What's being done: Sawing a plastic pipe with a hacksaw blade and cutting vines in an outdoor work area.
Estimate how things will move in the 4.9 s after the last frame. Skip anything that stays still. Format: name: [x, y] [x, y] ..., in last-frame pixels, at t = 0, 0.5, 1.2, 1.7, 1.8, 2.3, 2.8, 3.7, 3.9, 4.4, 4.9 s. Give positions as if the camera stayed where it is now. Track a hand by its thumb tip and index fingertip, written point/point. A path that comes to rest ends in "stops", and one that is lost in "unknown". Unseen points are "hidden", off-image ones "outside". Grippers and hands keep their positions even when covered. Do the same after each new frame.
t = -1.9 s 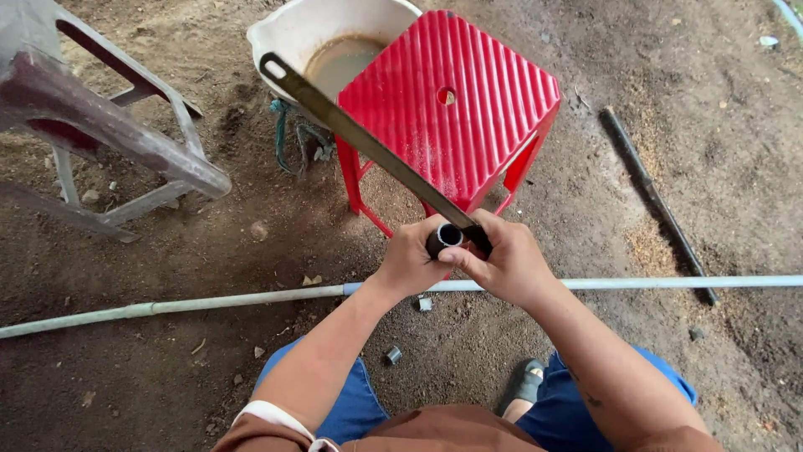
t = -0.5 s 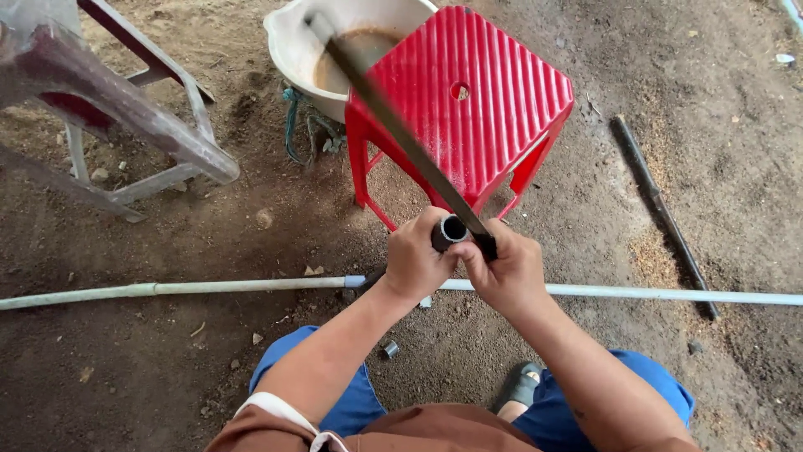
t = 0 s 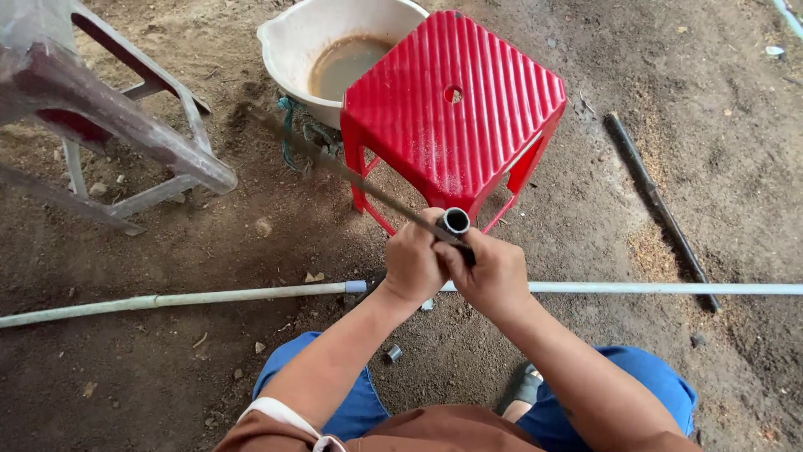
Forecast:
saw blade with black taped handle: [361, 183] [415, 116] [381, 156] [398, 137] [355, 184] [384, 145] [445, 122] [384, 141] [362, 167] [380, 144] [381, 135]
short dark gray plastic pipe: [449, 231] [438, 222] [443, 240] [437, 231] [438, 224] [438, 232] [408, 290] [399, 252] [404, 254] [415, 238] [363, 256]
left hand: [464, 236]/[444, 221] [449, 232]/[451, 213] [465, 247]/[453, 241] [447, 237]/[440, 224] [442, 238]/[437, 223] [445, 245]/[442, 225] [445, 273]/[457, 254] [458, 257]/[442, 245] [456, 264]/[439, 246] [442, 246]/[426, 226] [420, 228]/[405, 211]
right hand: [439, 243]/[461, 255] [454, 242]/[480, 238] [448, 249]/[474, 244] [444, 236]/[466, 246] [438, 236]/[458, 246] [435, 242]/[466, 242] [435, 254]/[458, 254] [445, 266]/[458, 256] [441, 269]/[459, 256] [440, 240]/[455, 245] [437, 229]/[447, 242]

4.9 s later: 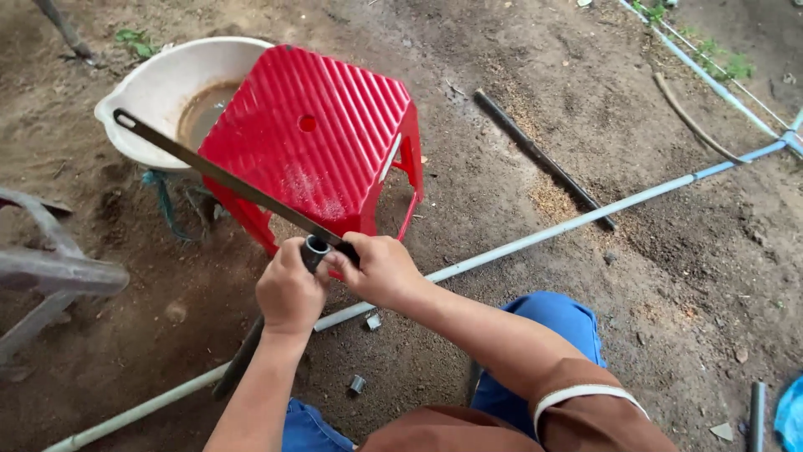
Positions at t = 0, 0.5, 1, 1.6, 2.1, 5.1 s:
saw blade with black taped handle: [238, 187] [297, 175] [349, 143] [341, 146] [255, 164] hidden
short dark gray plastic pipe: [276, 308] [295, 257] [310, 301] [315, 308] [306, 259] [203, 420]
left hand: [325, 258]/[304, 247] [318, 248]/[294, 241] [298, 239]/[301, 234] [294, 256]/[311, 253] [336, 252]/[324, 258] [261, 352]/[267, 347]
right hand: [331, 257]/[347, 265] [339, 241]/[352, 252] [376, 231]/[364, 226] [367, 230]/[340, 215] [350, 233]/[340, 237] unknown

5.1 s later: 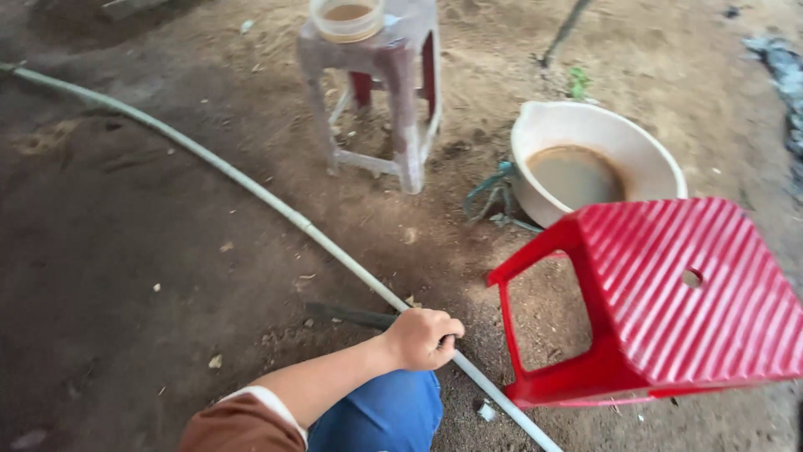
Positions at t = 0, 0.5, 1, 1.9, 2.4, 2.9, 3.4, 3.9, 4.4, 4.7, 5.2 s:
saw blade with black taped handle: hidden outside outside outside outside outside outside [594, 312] [553, 317] [606, 339] [561, 338]
short dark gray plastic pipe: [383, 323] [426, 338] [406, 329] [416, 328] [412, 328] [410, 331] [453, 371] [514, 426] outside outside outside
left hand: [449, 339]/[454, 340] [440, 337]/[443, 340] [421, 330]/[421, 334] [430, 331]/[428, 334] [427, 332]/[424, 337] [428, 333]/[424, 336] [411, 325]/[416, 331] [539, 441]/[533, 436] outside/[648, 444] outside/[630, 429] outside

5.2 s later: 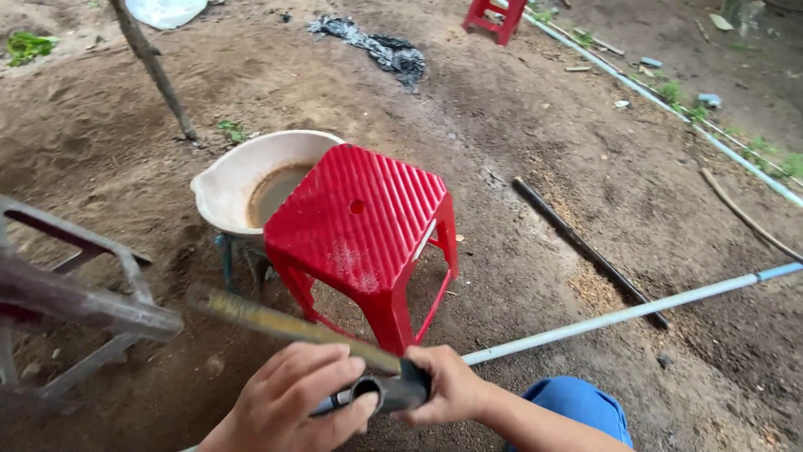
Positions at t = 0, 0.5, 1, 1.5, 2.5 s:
saw blade with black taped handle: [311, 335] [303, 301] [307, 277] [357, 302] [410, 149]
short dark gray plastic pipe: [395, 394] [387, 375] [390, 376] [339, 403] [303, 411]
left hand: [370, 415]/[374, 398] [266, 389]/[268, 368] [378, 386]/[370, 357] [353, 399]/[350, 387] [317, 391]/[315, 392]
right hand: [394, 417]/[413, 384] [390, 417]/[403, 383] [384, 412]/[381, 371] [402, 376]/[390, 326] [439, 234]/[390, 231]

